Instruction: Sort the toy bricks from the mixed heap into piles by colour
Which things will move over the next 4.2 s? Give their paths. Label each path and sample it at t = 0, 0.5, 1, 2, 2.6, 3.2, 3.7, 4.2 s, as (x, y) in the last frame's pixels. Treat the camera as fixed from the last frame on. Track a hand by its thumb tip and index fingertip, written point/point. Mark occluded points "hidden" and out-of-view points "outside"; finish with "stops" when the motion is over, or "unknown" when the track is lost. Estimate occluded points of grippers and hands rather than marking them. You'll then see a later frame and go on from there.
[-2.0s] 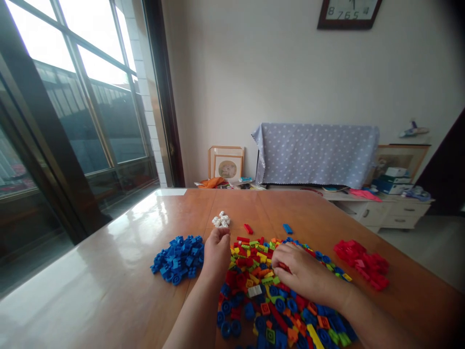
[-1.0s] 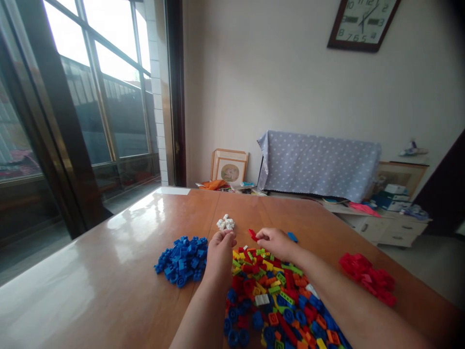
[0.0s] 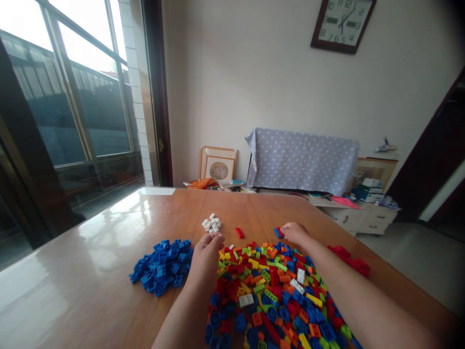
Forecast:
small red brick: hidden hidden hidden hidden (254, 250) (256, 242) (276, 224) (263, 229)
left hand: (225, 234)/(223, 238) (225, 235)/(224, 238) (226, 237)/(226, 237) (240, 252)/(242, 254) (246, 254)/(247, 252) (241, 249)/(243, 243) (240, 246)/(241, 245) (234, 242)/(234, 242)
right hand: (281, 230)/(282, 237) (266, 247)/(264, 247) (272, 265)/(268, 270) (264, 264)/(262, 265) (254, 255)/(256, 260) (260, 245)/(260, 246) (279, 230)/(280, 231) (266, 236)/(268, 238)

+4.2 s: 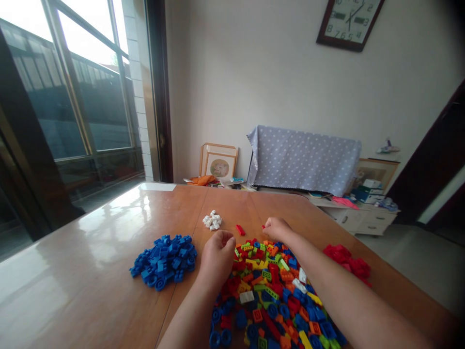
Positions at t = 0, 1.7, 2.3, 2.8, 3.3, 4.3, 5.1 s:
small red brick: (281, 230) (281, 230) (266, 221) (248, 230) stops
small red brick: (264, 227) (242, 229) stops
left hand: (235, 238)/(235, 239) (232, 236)/(232, 238) (232, 236)/(232, 239) (231, 236)/(232, 238) (229, 235)/(230, 236) (228, 248)/(232, 245) (223, 243)/(226, 239)
right hand: (267, 233)/(269, 236) (276, 217)/(280, 213) (265, 224)/(269, 225) (245, 226)/(247, 227) (244, 224)/(245, 225) unknown

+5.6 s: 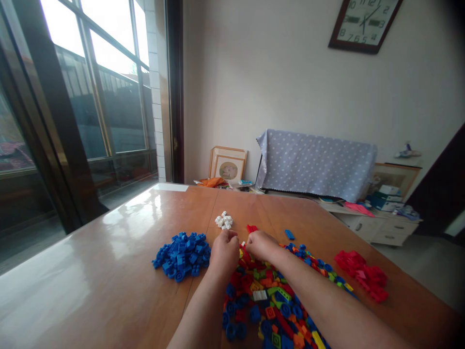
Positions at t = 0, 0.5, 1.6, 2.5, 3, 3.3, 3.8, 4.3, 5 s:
small blue brick: hidden hidden hidden hidden hidden (305, 262) (280, 252) (262, 245) (199, 227)
small blue brick: hidden hidden hidden hidden hidden hidden hidden (284, 251) (276, 257)
left hand: (237, 240)/(238, 237) (240, 239)/(239, 237) (238, 237)/(240, 236) (244, 236)/(244, 238) (261, 244)/(260, 247) (270, 252)/(269, 256) (287, 259)/(283, 257) (264, 250)/(264, 245) (202, 230)/(201, 224)

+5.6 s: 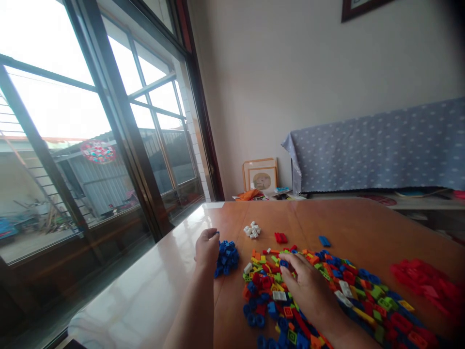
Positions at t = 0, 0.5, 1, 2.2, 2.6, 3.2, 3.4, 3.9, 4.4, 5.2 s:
small blue brick: (215, 241) (208, 246) (208, 245) (207, 247) (207, 251) hidden hidden hidden hidden hidden
right hand: (287, 266)/(280, 257) (285, 267)/(279, 259) (285, 267)/(278, 255) (283, 267)/(279, 249) (289, 263)/(285, 247) (335, 240)/(334, 234) (347, 241)/(346, 234) (341, 240)/(339, 235) (291, 272)/(287, 271) (317, 260)/(311, 256)

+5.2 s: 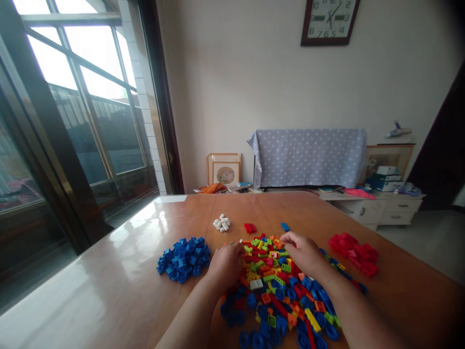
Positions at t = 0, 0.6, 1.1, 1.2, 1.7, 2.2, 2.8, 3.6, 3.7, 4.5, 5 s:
thin red brick: hidden hidden hidden hidden (262, 241) (262, 239) (262, 241) (255, 229) (254, 225) (249, 227) (246, 228)
left hand: (239, 258)/(244, 257) (247, 256)/(247, 260) (245, 260)/(247, 263) (246, 259)/(246, 262) (245, 260)/(245, 260) (245, 261)/(245, 259) (245, 262)/(245, 259) (244, 255)/(242, 253) (245, 255)/(241, 252) (234, 255)/(236, 251) (238, 256)/(239, 254)
right hand: (286, 245)/(280, 243) (265, 241)/(258, 242) (262, 254)/(255, 250) (263, 252)/(256, 251) (271, 242)/(264, 242) (268, 242)/(266, 242) (270, 244)/(265, 241) (262, 233)/(263, 233) (259, 229)/(261, 231) (255, 229)/(254, 231) (255, 258)/(254, 259)

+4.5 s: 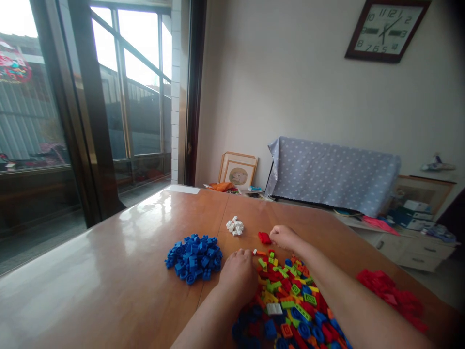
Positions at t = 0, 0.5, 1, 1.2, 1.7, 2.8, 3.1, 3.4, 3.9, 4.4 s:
thin red brick: (262, 255) (262, 255) (268, 263) (266, 261) (267, 262) (271, 239) stops
thin red brick: hidden hidden hidden hidden hidden hidden hidden hidden (272, 264) (272, 244)
left hand: (251, 266)/(253, 262) (257, 268)/(256, 266) (254, 267)/(254, 265) (254, 267)/(254, 266) (255, 267)/(254, 268) (258, 269)/(256, 269) (258, 272)/(258, 270) (257, 269)/(254, 270) stops
right hand: (272, 240)/(271, 242) (274, 275)/(271, 275) (270, 272)/(272, 274) (270, 265)/(275, 272) (271, 270)/(272, 271) (271, 236)/(272, 239) (279, 256)/(281, 258) (286, 272)/(282, 273) (278, 273)/(277, 273) (274, 245)/(274, 248)

